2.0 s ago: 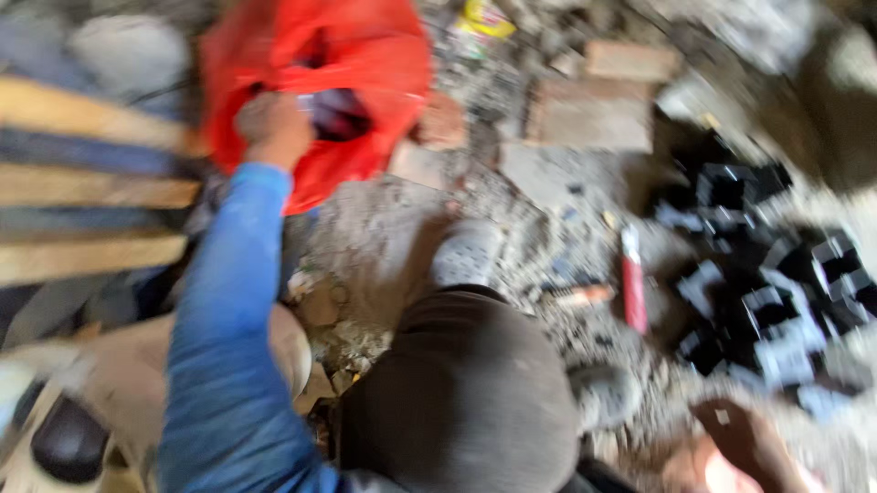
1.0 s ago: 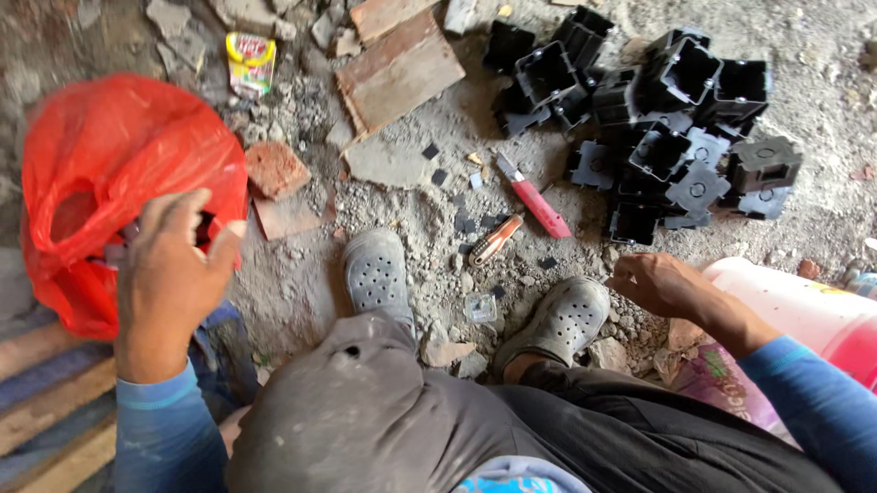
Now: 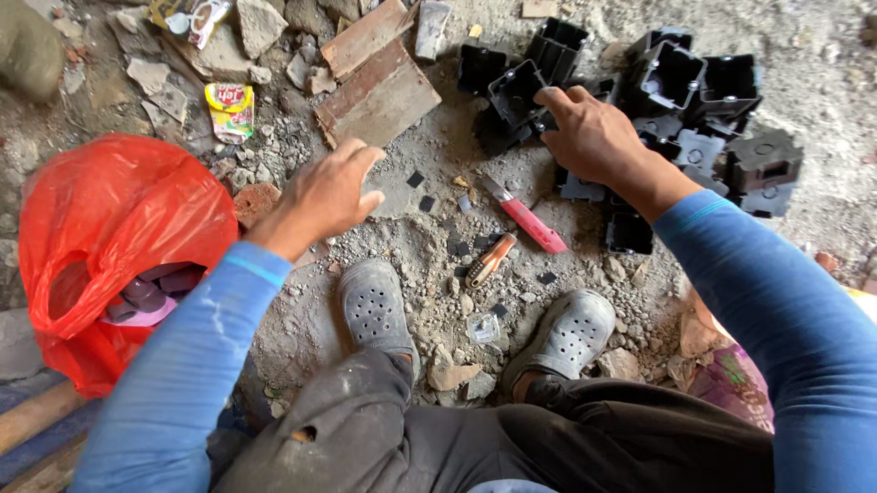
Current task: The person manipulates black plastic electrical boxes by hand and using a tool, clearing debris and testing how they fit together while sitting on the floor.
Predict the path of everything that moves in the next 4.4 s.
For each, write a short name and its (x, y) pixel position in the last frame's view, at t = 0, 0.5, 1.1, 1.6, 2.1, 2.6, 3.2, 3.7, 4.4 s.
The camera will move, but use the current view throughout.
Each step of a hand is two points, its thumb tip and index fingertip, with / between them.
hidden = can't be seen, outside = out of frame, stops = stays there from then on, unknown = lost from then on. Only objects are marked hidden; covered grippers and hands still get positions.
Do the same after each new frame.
black plastic electrical box: (518, 93) (451, 165) (424, 241) (392, 199) (388, 209) (334, 172) (162, 135) (305, 175) (422, 213)
red utility knife: (525, 216) (525, 216) (510, 193) (523, 203) (526, 198) (518, 224) (533, 233) (523, 208) (515, 191)
left hand: (379, 198)/(376, 152) (413, 209)/(400, 138) (416, 227)/(416, 219) (362, 190)/(389, 193) (384, 220)/(371, 191) (289, 178)/(297, 163) (103, 160)/(111, 136) (255, 195)/(281, 163) (395, 219)/(406, 206)
right hand: (546, 140)/(542, 98) (486, 151)/(485, 176) (494, 229)/(504, 222) (535, 224)/(543, 198) (533, 220)/(546, 196) (513, 243)/(521, 230) (525, 249)/(531, 230) (512, 232)/(515, 213) (498, 214)/(499, 216)

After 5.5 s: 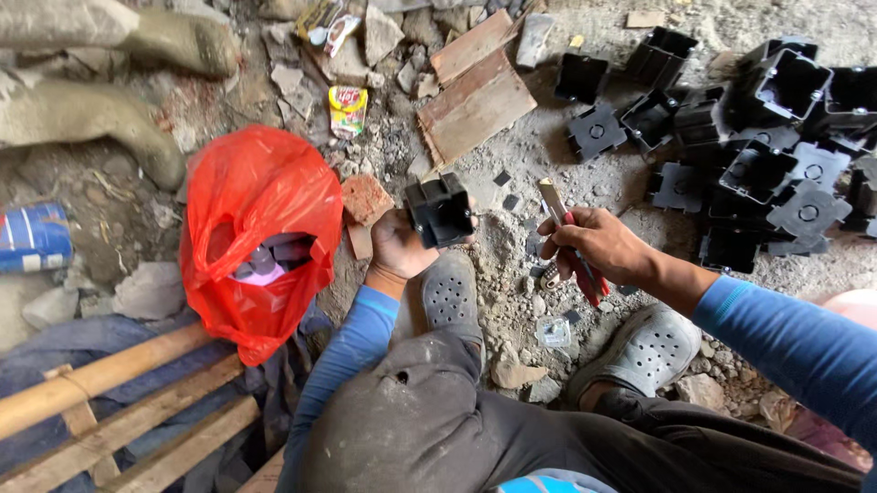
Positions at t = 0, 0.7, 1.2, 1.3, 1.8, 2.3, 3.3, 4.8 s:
black plastic electrical box: (440, 211) (467, 208) (499, 195) (507, 189) (510, 209) (421, 133) (478, 189) (468, 127)
red utility knife: (571, 242) (535, 212) (562, 181) (573, 174) (564, 165) (573, 187) (583, 240) (539, 185)
left hand: (399, 211)/(450, 182) (441, 209)/(456, 180) (480, 202)/(486, 181) (494, 200)/(490, 175) (522, 238)/(489, 172) (447, 154)/(401, 108) (498, 212)/(469, 176) (492, 94)/(476, 70)
right hand: (559, 235)/(546, 236) (510, 197)/(497, 189) (523, 183)/(517, 171) (534, 172)/(530, 166) (521, 171)/(520, 171) (561, 151)/(551, 147) (558, 194)/(555, 205) (529, 136)/(530, 153)

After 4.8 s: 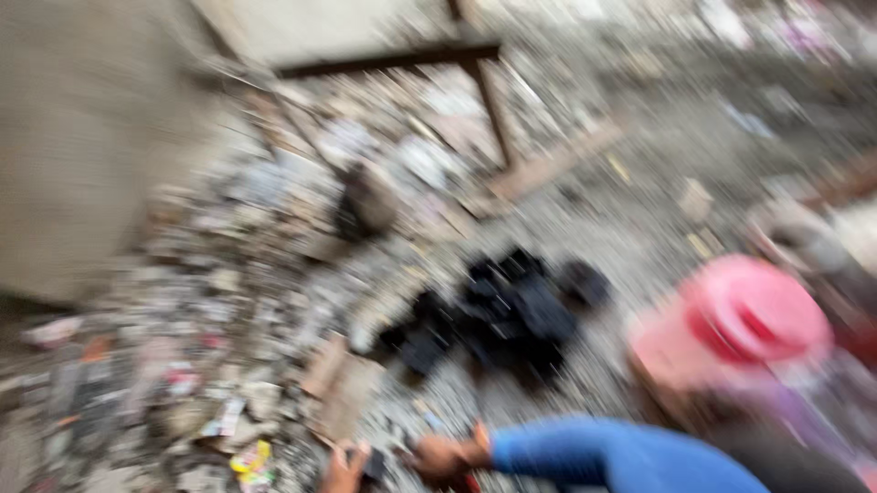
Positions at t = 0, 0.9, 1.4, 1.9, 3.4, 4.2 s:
black plastic electrical box: (367, 466) outside outside outside outside outside
red utility knife: (445, 472) outside outside (428, 384) (260, 426) outside
left hand: (370, 432)/(355, 422) (419, 480)/(411, 471) outside outside outside outside
right hand: (413, 442)/(424, 453) outside outside (426, 393)/(435, 391) (273, 431)/(283, 421) outside

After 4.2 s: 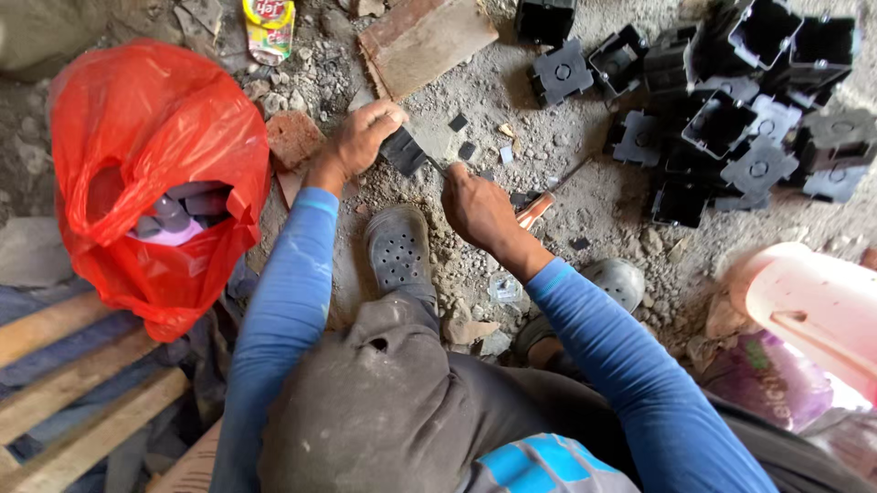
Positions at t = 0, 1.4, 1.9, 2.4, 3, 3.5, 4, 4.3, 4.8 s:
black plastic electrical box: (403, 149) (406, 158) (404, 163) (410, 169) (411, 155) (412, 141) (421, 123) (402, 115) (415, 141)
red utility knife: (449, 178) hidden hidden hidden hidden (452, 146) (456, 150) (458, 153) hidden
left hand: (396, 117)/(403, 120) (412, 121)/(398, 124) (407, 124)/(391, 127) (419, 144)/(399, 139) (418, 134)/(393, 101) (405, 122)/(405, 128) (409, 126)/(406, 99) (412, 141)/(394, 89) (425, 134)/(409, 104)
right hand: (444, 182)/(455, 187) (426, 188)/(438, 187) (427, 185)/(436, 189) (421, 190)/(425, 194) (448, 186)/(442, 173) (447, 177)/(458, 162) unknown

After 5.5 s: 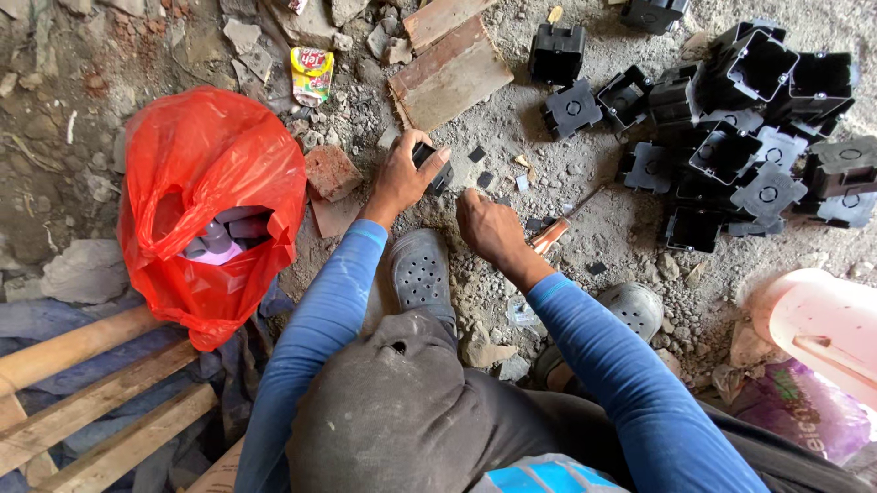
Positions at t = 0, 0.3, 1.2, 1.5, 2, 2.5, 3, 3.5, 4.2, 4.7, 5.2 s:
black plastic electrical box: (433, 167) (434, 168) (435, 178) (413, 161) (441, 174) (436, 174) (442, 181) (448, 176) (442, 180) (437, 171) (444, 175)
red utility knife: hidden hidden (463, 194) (479, 166) (486, 208) (470, 195) hidden hidden hidden hidden hidden
left hand: (446, 154)/(425, 145) (445, 155)/(426, 146) (428, 157)/(420, 155) (383, 136)/(407, 142) (433, 170)/(428, 161) (438, 193)/(429, 150) (442, 173)/(439, 154) (452, 171)/(441, 162) (446, 173)/(438, 154) (437, 157)/(438, 144) (456, 163)/(447, 152)
right hand: (459, 203)/(471, 209) (459, 204)/(468, 206) (461, 204)/(471, 209) (466, 177)/(478, 180) (459, 184)/(475, 176) (469, 205)/(480, 206) (472, 208)/(478, 208) (471, 207)/(477, 210) (463, 200)/(469, 201) (462, 203)/(476, 214) (451, 212)/(464, 216)

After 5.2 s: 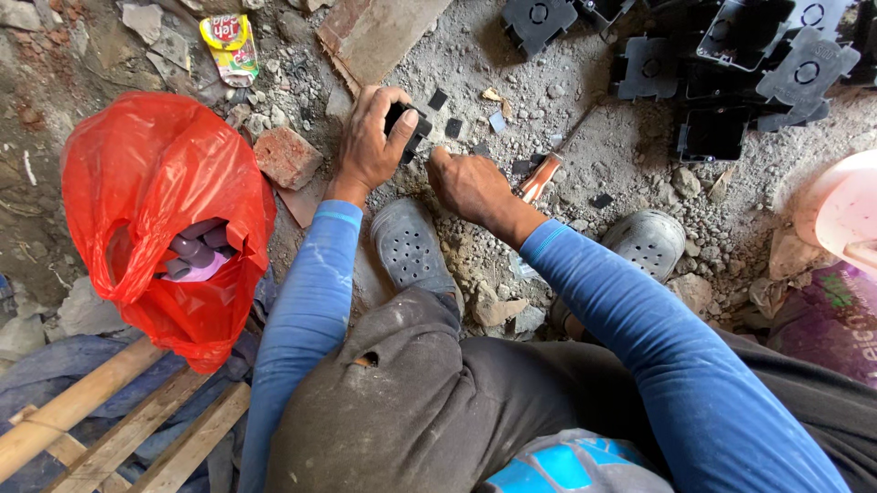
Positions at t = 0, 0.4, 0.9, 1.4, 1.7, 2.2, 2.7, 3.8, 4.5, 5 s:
black plastic electrical box: (407, 130) (413, 120) (404, 119) (409, 133) (365, 92) hidden hidden (381, 111) (395, 115) (410, 125)
red utility knife: hidden hidden hidden (465, 152) hidden hidden hidden (506, 130) (466, 134) (457, 137)
left hand: (415, 113)/(405, 101) (427, 116)/(410, 102) (427, 119)/(409, 103) (378, 101)/(392, 88) (353, 78)/(362, 62) (358, 32)/(386, 23) (360, 48)/(385, 35) (357, 110)/(363, 100) (408, 161)/(364, 71) (418, 154)/(387, 81)
right hand: (430, 170)/(446, 170) (431, 174)/(446, 167) (434, 164)/(439, 164) (452, 164)/(461, 158) (458, 114)/(465, 49) (410, 148)/(367, 46) unknown

